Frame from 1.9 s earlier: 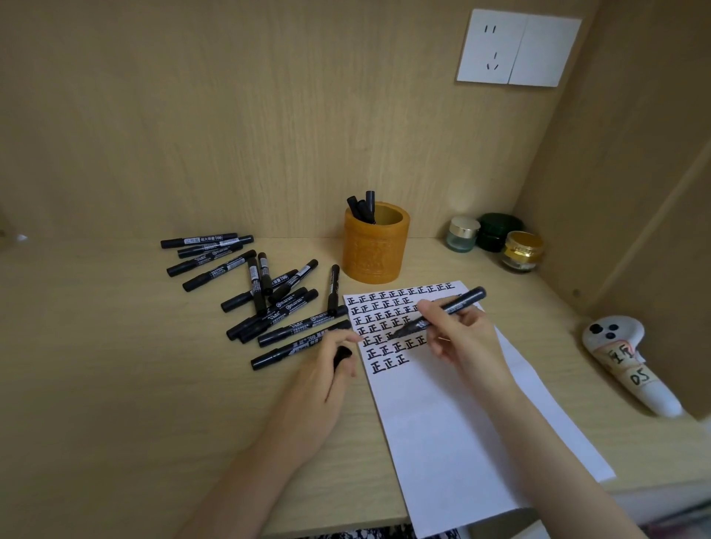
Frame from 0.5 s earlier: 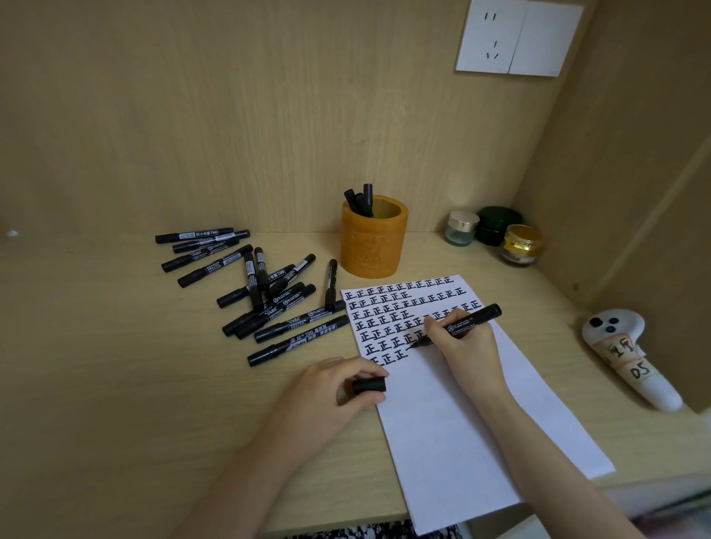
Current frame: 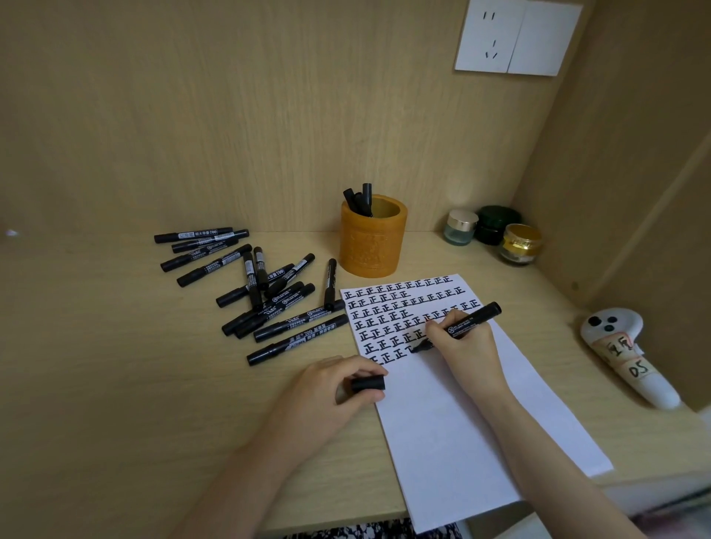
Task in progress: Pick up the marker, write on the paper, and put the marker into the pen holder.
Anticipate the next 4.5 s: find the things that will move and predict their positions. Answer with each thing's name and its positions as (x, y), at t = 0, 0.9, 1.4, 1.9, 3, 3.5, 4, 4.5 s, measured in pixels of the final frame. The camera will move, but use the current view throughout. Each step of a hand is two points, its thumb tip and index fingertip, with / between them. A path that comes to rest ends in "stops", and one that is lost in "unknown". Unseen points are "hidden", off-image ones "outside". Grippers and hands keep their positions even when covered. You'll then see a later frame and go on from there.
black marker: (457, 327) (455, 328) (454, 328) (464, 326) (407, 333) (395, 329) (369, 339) (388, 266)
left hand: (386, 392)/(395, 370) (386, 393)/(396, 370) (386, 393)/(394, 370) (386, 394)/(395, 370) (368, 367)/(364, 351) (364, 360)/(358, 345) (348, 339)/(350, 328) (322, 341)/(326, 325)
right hand: (427, 324)/(435, 338) (425, 323)/(432, 340) (424, 324)/(431, 340) (436, 325)/(447, 339) (383, 313)/(406, 339) (367, 314)/(392, 338) (363, 347)/(368, 334) (383, 272)/(387, 266)

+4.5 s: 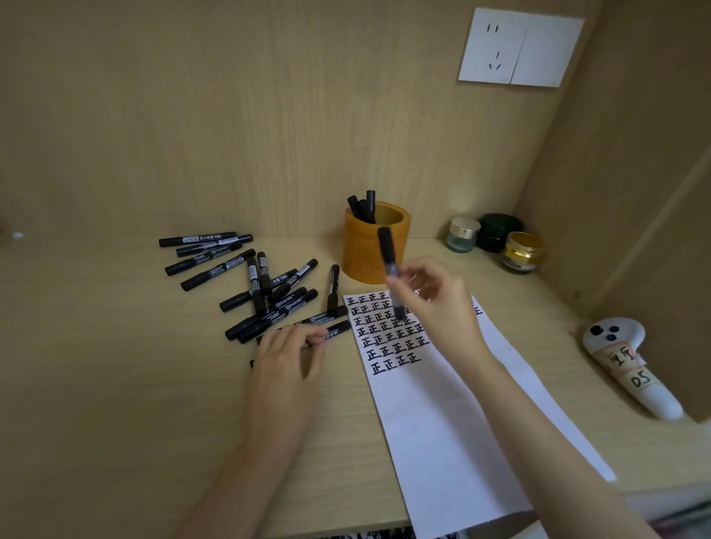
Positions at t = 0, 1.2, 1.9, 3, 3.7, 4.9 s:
black marker: (392, 273) (367, 211) stops
black marker: (306, 343) (335, 326) (360, 329) (478, 320) (472, 330) (475, 332)
left hand: (325, 347)/(329, 331) (334, 337)/(334, 315) (343, 344)/(355, 345) (377, 391)/(384, 372) (386, 401)/(397, 382) (386, 401)/(397, 383)
right hand: (387, 279)/(390, 273) (393, 243)/(366, 276) (370, 306)/(365, 316) (448, 303)/(448, 318) (438, 319)/(454, 335) (441, 327)/(460, 336)

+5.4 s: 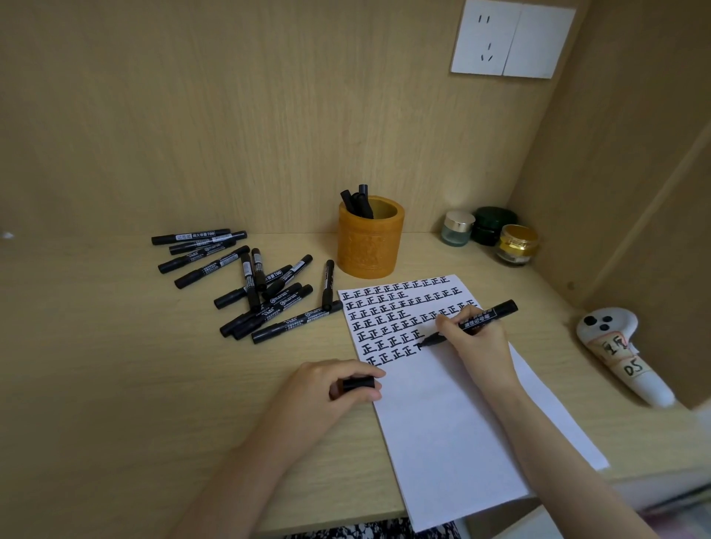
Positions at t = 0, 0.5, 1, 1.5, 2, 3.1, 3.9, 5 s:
black marker: (470, 322) (468, 325) (465, 325) (475, 324) (450, 323) (392, 335) (386, 337) (386, 263)
left hand: (381, 394)/(391, 376) (382, 394)/(392, 375) (381, 395)/(391, 375) (383, 394)/(392, 373) (365, 371)/(356, 353) (362, 363)/(349, 357) (359, 356)/(347, 348) (338, 329)/(338, 310)
right hand: (437, 314)/(451, 327) (437, 321)/(451, 331) (434, 322)/(447, 330) (444, 321)/(457, 327) (423, 301)/(440, 323) (364, 320)/(389, 345) (366, 316)/(391, 345) (380, 266)/(383, 257)

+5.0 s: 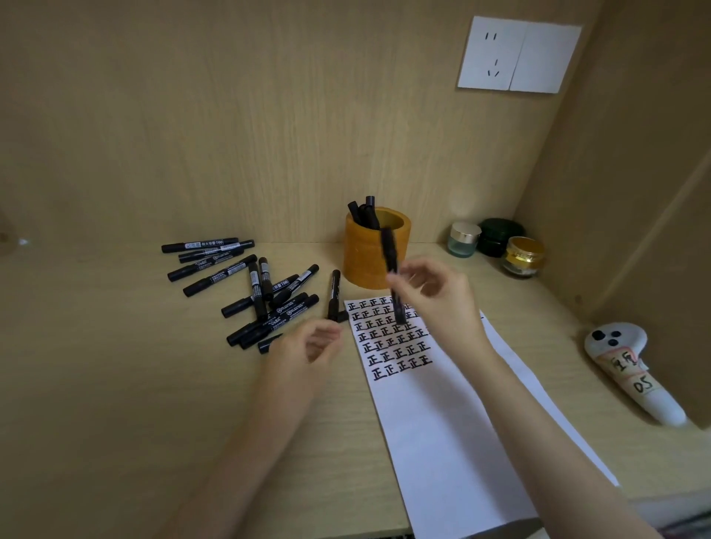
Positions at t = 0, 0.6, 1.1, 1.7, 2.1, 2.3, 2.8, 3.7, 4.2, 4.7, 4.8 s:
black marker: (393, 276) (388, 201) (382, 214) stops
black marker: (278, 341) (310, 335) (332, 318) (364, 331) (369, 334) (371, 337) (489, 322) (482, 333) stops
left hand: (344, 340)/(345, 321) (310, 350)/(310, 325) (324, 331)/(328, 310) (351, 348)/(356, 351) (355, 348)/(361, 357) (365, 352)/(369, 353) (371, 375)/(378, 344) (386, 406)/(398, 379) stops
right hand: (387, 278)/(390, 270) (392, 205)/(399, 204) (405, 227)/(398, 239) (366, 305)/(358, 324) (371, 308)/(362, 328) (378, 310)/(365, 329) (469, 306)/(482, 320) (447, 321)/(450, 340) (451, 322)/(454, 343) (451, 325)/(457, 345) (453, 328)/(460, 347)

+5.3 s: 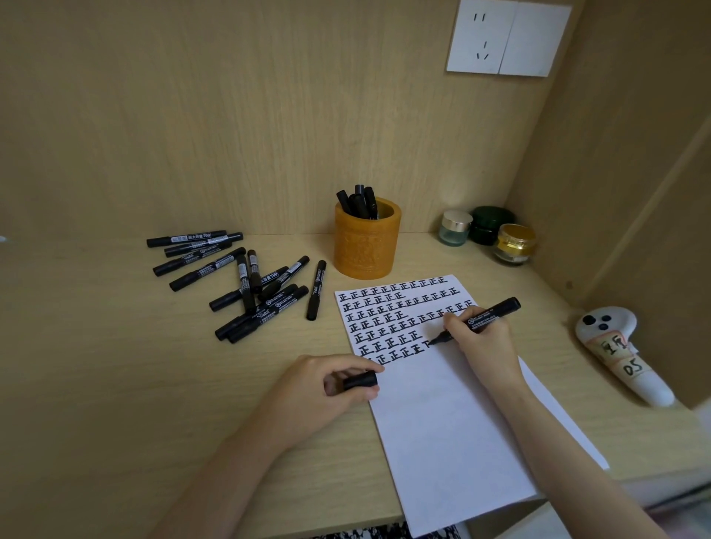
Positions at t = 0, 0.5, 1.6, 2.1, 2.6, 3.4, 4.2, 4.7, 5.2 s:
black marker: (477, 321) (473, 323) (479, 321) (485, 311) (427, 325) (385, 327) (372, 337) (366, 322) (410, 176)
left hand: (378, 393)/(387, 369) (377, 393)/(388, 369) (378, 393)/(389, 369) (374, 384)/(386, 356) (362, 367)/(354, 350) (355, 360)/(351, 349) (353, 352)/(354, 336) (346, 326)/(344, 308) (322, 306)/(311, 288)
right hand: (448, 315)/(453, 336) (441, 316)/(447, 335) (454, 320)/(458, 335) (455, 290)/(456, 314) (402, 305)/(427, 331) (360, 312)/(384, 332) (394, 291)/(388, 304) (362, 331)/(366, 322) (409, 172)/(414, 168)

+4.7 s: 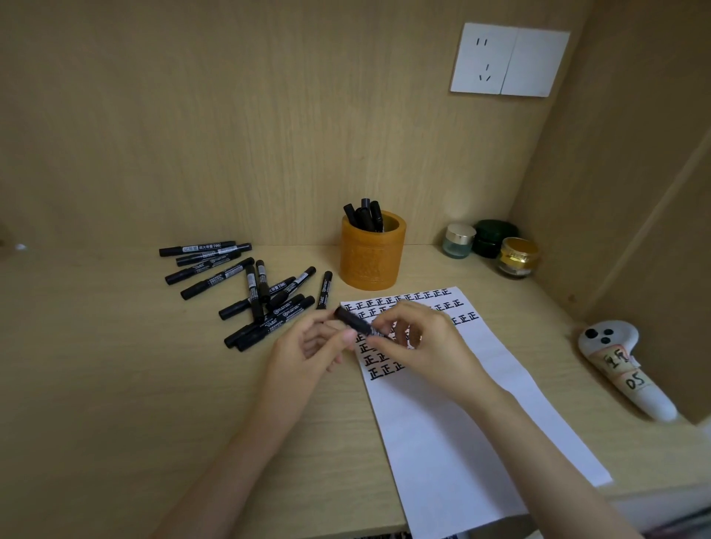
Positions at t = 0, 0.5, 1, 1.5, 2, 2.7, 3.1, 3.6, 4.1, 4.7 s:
black marker: (372, 332) (415, 191) (374, 209) (370, 214) stops
black marker: (324, 292) (324, 292) (329, 299) (337, 283) (372, 303) (388, 313) (437, 303) (492, 318) (486, 325) (485, 326)
left hand: (352, 335)/(350, 318) (328, 316)/(318, 299) (320, 320)/(310, 300) (312, 310)/(311, 293) (363, 333)/(361, 311) (374, 335)/(379, 346) (371, 332)/(379, 327) (382, 353)/(378, 334) (380, 357)/(381, 340) (380, 358)/(382, 341)
right hand: (368, 341)/(371, 332) (414, 187)/(419, 184) (396, 218)/(396, 217) (393, 225)/(393, 230) (361, 290)/(369, 303) (367, 312)/(370, 323) (416, 293)/(422, 309) (449, 308)/(463, 329) (451, 318)/(461, 339) (452, 318)/(464, 338)

